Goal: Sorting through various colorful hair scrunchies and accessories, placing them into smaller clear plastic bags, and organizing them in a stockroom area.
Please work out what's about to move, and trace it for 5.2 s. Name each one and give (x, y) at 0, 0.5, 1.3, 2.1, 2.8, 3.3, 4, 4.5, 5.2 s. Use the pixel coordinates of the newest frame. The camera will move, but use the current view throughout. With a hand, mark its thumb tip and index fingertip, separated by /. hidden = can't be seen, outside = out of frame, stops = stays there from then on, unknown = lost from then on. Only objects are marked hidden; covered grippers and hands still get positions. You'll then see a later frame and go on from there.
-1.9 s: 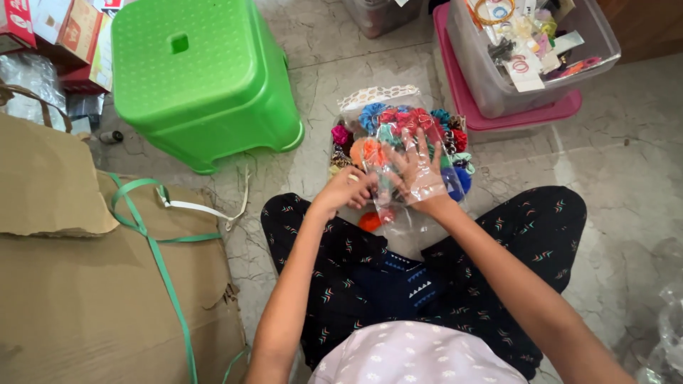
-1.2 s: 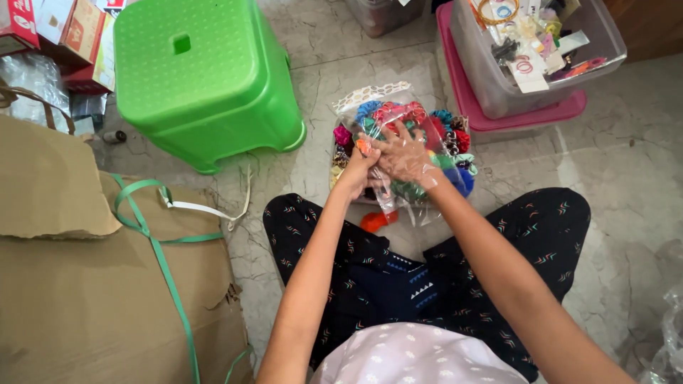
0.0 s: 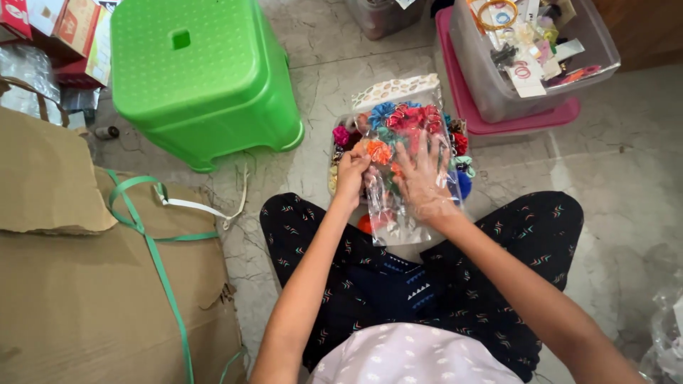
left hand: (368, 156)/(364, 157) (362, 159)/(353, 150) (375, 184)/(387, 164) (374, 166)/(381, 168) (379, 191)/(377, 150) (395, 219)/(390, 192) (420, 220)/(425, 202) (364, 144)/(353, 147) (371, 147)/(373, 152)
right hand: (394, 177)/(399, 141) (476, 202)/(447, 182) (452, 176)/(426, 161) (442, 155)/(437, 164) (482, 151)/(454, 149) (441, 216)/(433, 210) (399, 198)/(393, 166) (391, 171)/(397, 138) (398, 173)/(388, 155)

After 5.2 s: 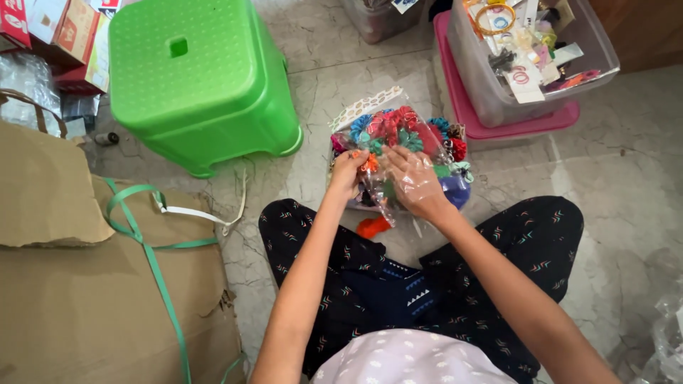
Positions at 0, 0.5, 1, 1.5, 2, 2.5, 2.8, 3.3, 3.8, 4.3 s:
clear plastic bag of scrunchies: (393, 147) (393, 152) (404, 160) (405, 165) (397, 157) (403, 142) stops
left hand: (366, 150)/(367, 155) (376, 156)/(373, 154) (377, 152)/(367, 145) (357, 188)/(356, 155) (375, 197)/(384, 181) (372, 164)/(372, 168) (365, 158)/(365, 162) (364, 155)/(365, 168) (373, 119)/(374, 122) (370, 133)/(366, 133)
right hand: (393, 177)/(382, 159) (383, 148)/(397, 118) (401, 172)/(418, 140) (476, 191)/(468, 153) (438, 195)/(426, 185) (441, 154)/(438, 172) (435, 145)/(439, 163) (438, 140)/(441, 160) (441, 145)/(442, 159) (441, 147)/(442, 155)

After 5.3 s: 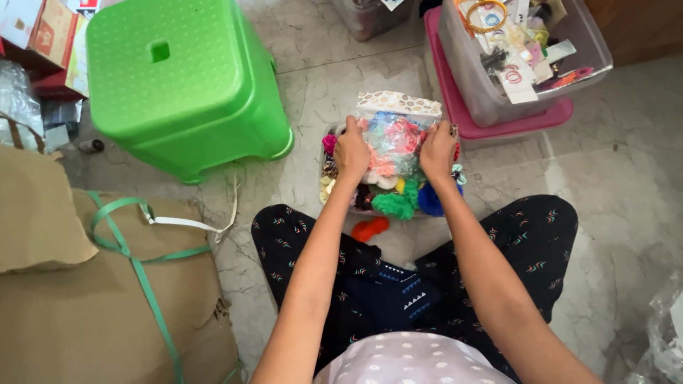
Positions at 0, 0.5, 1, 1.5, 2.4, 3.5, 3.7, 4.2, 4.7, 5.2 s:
clear plastic bag of scrunchies: (396, 137) (398, 140) (392, 141) (383, 163) (387, 158) (387, 171) (387, 171) (392, 176) (387, 172) (506, 133)
left hand: (360, 126)/(356, 126) (362, 127)/(357, 128) (363, 127)/(358, 140) (349, 163)/(353, 170) (398, 171)/(371, 152) (340, 152)/(349, 163) (339, 152)/(341, 152) (386, 232)/(375, 194) (366, 173)/(366, 172) (342, 156)/(344, 169)
right hand: (433, 124)/(435, 127) (433, 129)/(437, 134) (431, 131)/(445, 135) (376, 179)/(377, 160) (392, 169)/(394, 146) (428, 145)/(432, 138) (437, 138)/(434, 141) (449, 141)/(436, 160) (390, 218)/(384, 175) (537, 150)/(534, 117)

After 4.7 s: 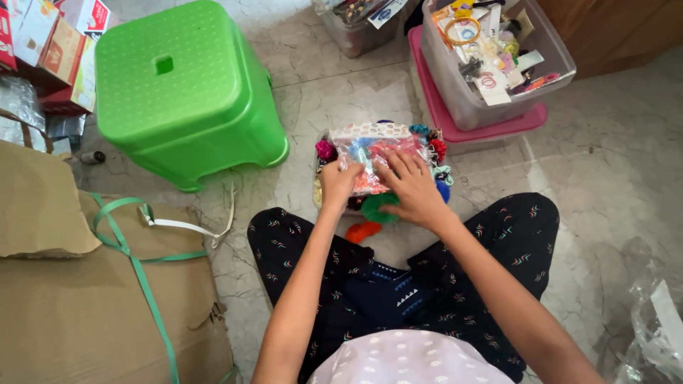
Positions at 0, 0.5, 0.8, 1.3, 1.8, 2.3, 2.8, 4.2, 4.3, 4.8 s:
clear plastic bag of scrunchies: (379, 158) (488, 123) (497, 159) (476, 184) (487, 171) stops
white fluffy scrunchie: (372, 171) (372, 171) (366, 167) (369, 165) (362, 158) (363, 168) (360, 170) stops
blue fluffy scrunchie: (441, 191) (441, 191) (441, 191) (441, 191) (416, 189) (430, 193) (415, 170) (389, 205) (391, 198) (378, 180)
green fluffy scrunchie: (380, 208) (380, 208) (380, 208) (380, 208) (380, 208) (380, 208) (380, 208) (373, 204) (374, 196) (367, 163)
left hand: (360, 165)/(361, 165) (338, 149)/(340, 162) (348, 164)/(341, 164) (375, 187)/(365, 162) (370, 166)/(367, 157) (361, 167)/(361, 159) (349, 158)/(363, 171) (358, 171)/(352, 162) stops
right hand: (383, 205)/(376, 161) (516, 138)/(513, 110) (522, 168)/(524, 161) (490, 165)/(504, 161) (420, 209)/(415, 182) (440, 189)/(433, 175) (426, 163)/(418, 154) (396, 198)/(380, 190) (400, 193)/(383, 181) (389, 170)/(381, 155)

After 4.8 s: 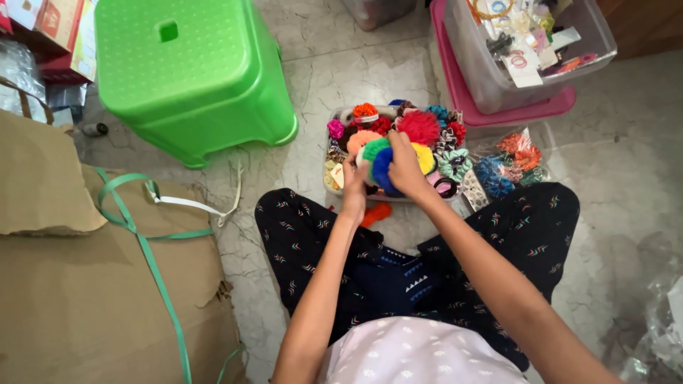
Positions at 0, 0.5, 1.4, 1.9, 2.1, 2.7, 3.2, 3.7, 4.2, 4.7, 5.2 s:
white fluffy scrunchie: (363, 162) (355, 162) (367, 162) (353, 166) (348, 168) (371, 158) (372, 164) (371, 165) (322, 156) (298, 152) (326, 155)
blue fluffy scrunchie: (386, 172) (381, 174) (386, 174) (375, 174) (370, 175) (394, 177) (392, 169) (390, 185) (346, 178) (329, 170) (352, 172)
green fluffy scrunchie: (375, 153) (369, 155) (381, 150) (365, 157) (359, 158) (381, 147) (383, 150) (381, 155) (331, 146) (306, 141) (330, 143)
yellow fluffy scrunchie: (423, 158) (411, 162) (402, 165) (391, 170) (384, 170) (405, 174) (401, 146) (393, 151) (346, 139) (317, 132) (343, 133)
red fluffy scrunchie: (419, 128) (419, 128) (419, 128) (412, 129) (410, 132) (408, 148) (409, 166) (402, 167) (360, 159) (336, 145) (361, 150)
peach fluffy scrunchie: (362, 141) (362, 141) (362, 141) (362, 141) (362, 141) (362, 141) (362, 141) (362, 141) (362, 141) (373, 135) (400, 122)
left hand: (365, 162)/(360, 151) (380, 168)/(353, 152) (394, 168)/(369, 147) (385, 171)/(352, 150) (381, 169)/(344, 153) (398, 160)/(370, 142) (398, 164)/(376, 151) (397, 173)/(379, 154) (347, 154)/(330, 145) (322, 144)/(304, 140) (350, 150)/(329, 145)
right hand: (394, 160)/(387, 144) (409, 160)/(409, 143) (407, 170)/(402, 154) (417, 148)/(418, 136) (410, 150)/(414, 132) (412, 158)/(411, 145) (404, 154)/(407, 149) (400, 169)/(403, 152) (399, 155)/(400, 151) (384, 142)/(382, 139) (397, 122)/(404, 106)

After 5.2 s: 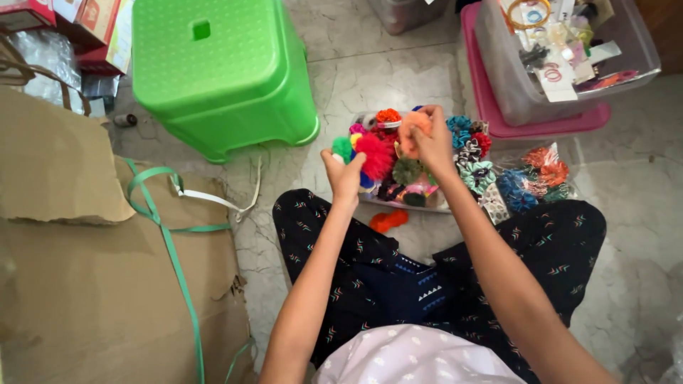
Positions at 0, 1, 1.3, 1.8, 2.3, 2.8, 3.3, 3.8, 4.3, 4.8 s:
white fluffy scrunchie: (338, 159) (350, 131) (345, 144) (340, 151) (345, 156) (317, 153) (333, 161) (327, 161) (336, 163) (336, 164)
blue fluffy scrunchie: (364, 176) (367, 145) (361, 147) (361, 153) (361, 159) (355, 162) (348, 164) (342, 164) (350, 165) (351, 166)
green fluffy scrunchie: (343, 147) (357, 120) (351, 134) (346, 142) (351, 145) (320, 143) (339, 150) (331, 152) (341, 152) (342, 153)
yellow fluffy scrunchie: (355, 140) (372, 111) (362, 127) (356, 135) (363, 139) (331, 135) (350, 143) (344, 143) (354, 144) (354, 147)
red fluffy scrunchie: (374, 156) (378, 129) (369, 139) (363, 144) (369, 149) (337, 144) (355, 154) (348, 153) (357, 155) (358, 157)
peach fluffy scrunchie: (414, 132) (396, 134) (384, 150) (377, 156) (385, 160) (356, 152) (372, 161) (365, 160) (373, 164) (374, 163)
olive fluffy scrunchie with charm: (408, 171) (408, 171) (396, 170) (464, 157) (429, 165) (455, 162) (449, 175) stops
teal satin scrunchie: (459, 131) (459, 131) (459, 131) (459, 131) (459, 131) (459, 131) (459, 131) (459, 131) (435, 110) (422, 112)
left hand: (363, 154)/(341, 148) (387, 132)/(358, 119) (377, 144)/(343, 136) (372, 149)/(340, 143) (378, 155)/(347, 146) (348, 147)/(319, 143) (365, 159)/(337, 151) (359, 158)/(332, 152) (368, 161)/(341, 152) (368, 163)/(341, 154)
right hand: (411, 126)/(418, 111) (404, 143)/(420, 119) (390, 185)/(395, 168) (447, 161)/(447, 160) (433, 174)/(424, 159) (461, 161)/(461, 170) (448, 143)/(460, 129) (439, 155)/(444, 154) (437, 120)/(442, 113) (428, 123)/(434, 114)

